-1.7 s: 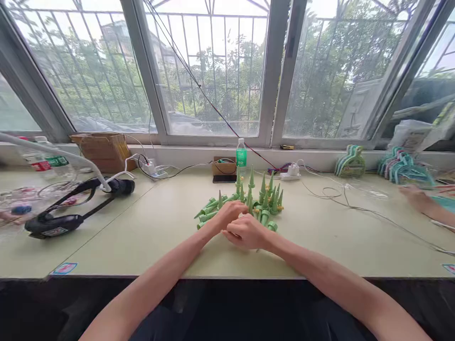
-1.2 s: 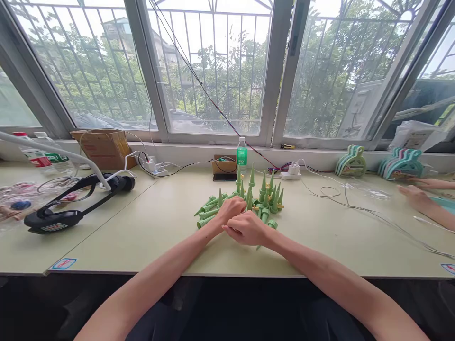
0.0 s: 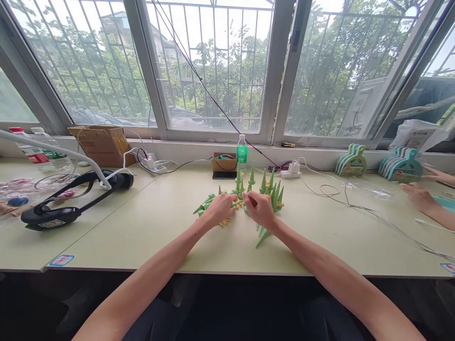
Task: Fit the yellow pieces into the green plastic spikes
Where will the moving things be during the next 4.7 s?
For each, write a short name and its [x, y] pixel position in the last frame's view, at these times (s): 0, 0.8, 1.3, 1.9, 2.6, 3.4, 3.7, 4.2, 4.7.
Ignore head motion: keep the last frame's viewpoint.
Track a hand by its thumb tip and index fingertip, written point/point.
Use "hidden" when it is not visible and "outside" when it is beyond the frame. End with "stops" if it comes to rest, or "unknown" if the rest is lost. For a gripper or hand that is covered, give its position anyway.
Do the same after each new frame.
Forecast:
left hand: [232, 208]/[236, 205] [241, 194]/[236, 197] [243, 204]/[238, 208] [248, 218]/[243, 203] [248, 219]/[239, 211] [249, 217]/[239, 213] [250, 216]/[248, 208] [250, 216]/[244, 211] [247, 220]/[236, 212]
right hand: [244, 195]/[249, 207] [244, 195]/[247, 206] [244, 194]/[246, 204] [254, 187]/[252, 195] [249, 189]/[249, 192] [258, 186]/[257, 192] [260, 184]/[258, 189] [258, 185]/[256, 190] [252, 189]/[251, 195]

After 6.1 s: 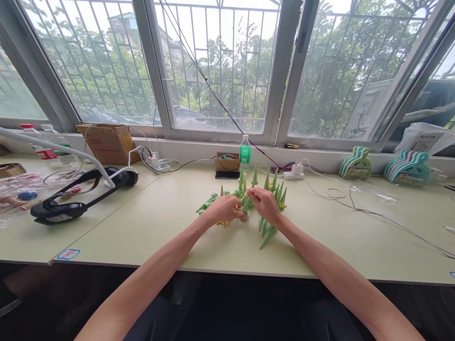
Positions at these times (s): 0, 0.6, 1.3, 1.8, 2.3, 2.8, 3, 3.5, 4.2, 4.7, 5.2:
left hand: [247, 217]/[237, 214] [248, 218]/[239, 212] [248, 217]/[240, 208] [248, 217]/[241, 203] [247, 218]/[242, 200] [247, 219]/[242, 202] [247, 219]/[242, 204] [248, 219]/[243, 203] [247, 222]/[239, 211] [247, 222]/[240, 214] [249, 221]/[240, 216]
right hand: [250, 193]/[246, 196] [249, 192]/[245, 194] [249, 191]/[246, 190] [251, 190]/[249, 192] [251, 190]/[249, 193] [251, 190]/[249, 193] [251, 190]/[249, 193] [253, 189]/[250, 193] [245, 197]/[248, 203] [247, 196]/[254, 205] [247, 196]/[254, 205]

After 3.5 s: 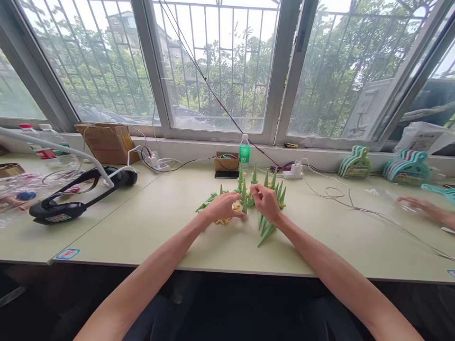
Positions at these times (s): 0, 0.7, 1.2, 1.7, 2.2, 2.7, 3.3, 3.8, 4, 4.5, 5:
left hand: [247, 219]/[243, 202] [247, 221]/[238, 210] [247, 222]/[239, 213] [248, 220]/[239, 215] [247, 221]/[240, 215] [246, 218]/[243, 209] [249, 212]/[247, 205] [248, 207]/[246, 200] [246, 215]/[241, 207] [248, 217]/[240, 216] [247, 214]/[241, 215]
right hand: [252, 188]/[250, 193] [245, 197]/[247, 203] [246, 195]/[253, 204] [246, 195]/[253, 205] [246, 195]/[253, 205] [249, 192]/[254, 204] [252, 189]/[251, 199] [249, 192]/[250, 200] stops

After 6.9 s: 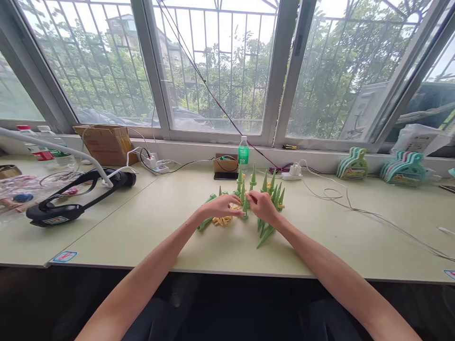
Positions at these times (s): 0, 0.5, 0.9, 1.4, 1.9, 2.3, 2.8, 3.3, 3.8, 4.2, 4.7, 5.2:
green plastic spike: [245, 208] [245, 208] [245, 208] [245, 208] [245, 208] [245, 208] [245, 208] [245, 208] [247, 206] [247, 206] [245, 203] [238, 192]
left hand: [245, 215]/[244, 209] [242, 221]/[238, 214] [243, 220]/[239, 218] [243, 219]/[239, 219] [243, 220]/[242, 218] [244, 216]/[246, 211] [245, 215]/[249, 207] [248, 212]/[245, 207] [248, 214]/[244, 214] [247, 214]/[244, 215] [246, 202]/[245, 204] [245, 198]/[242, 197]

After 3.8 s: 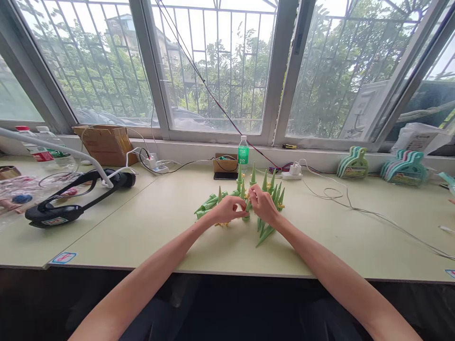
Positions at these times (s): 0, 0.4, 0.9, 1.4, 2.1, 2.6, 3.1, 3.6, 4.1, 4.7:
green plastic spike: [247, 207] [247, 206] [245, 203] [238, 192] [236, 191] [234, 191] [234, 193] [237, 194] stops
left hand: [248, 214]/[244, 214] [247, 214]/[244, 215] [246, 202]/[245, 204] [245, 198]/[242, 197] [243, 196]/[241, 194] [241, 193]/[239, 192] [240, 196]/[239, 193] [241, 197]/[240, 197] stops
right hand: [251, 192]/[249, 196] [251, 192]/[249, 196] [251, 192]/[248, 195] [248, 193]/[245, 196] [246, 195]/[242, 194] [246, 196]/[243, 195] [245, 197]/[244, 201] stops

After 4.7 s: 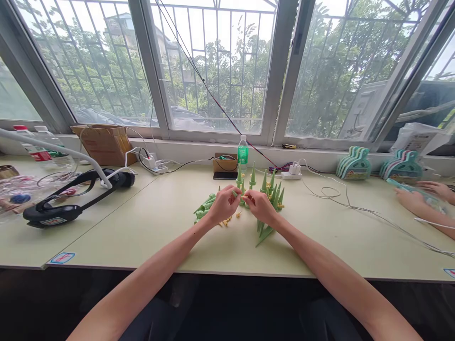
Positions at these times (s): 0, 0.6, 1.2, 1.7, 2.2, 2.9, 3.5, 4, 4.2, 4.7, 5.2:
left hand: [241, 196]/[242, 198] [235, 190]/[246, 196] [239, 187]/[239, 189] [242, 193]/[240, 189] [243, 195]/[240, 192] [243, 195]/[240, 195] [240, 191]/[240, 187] [236, 186]/[231, 205] [237, 187]/[231, 204] [241, 191]/[235, 201] [244, 195]/[244, 192]

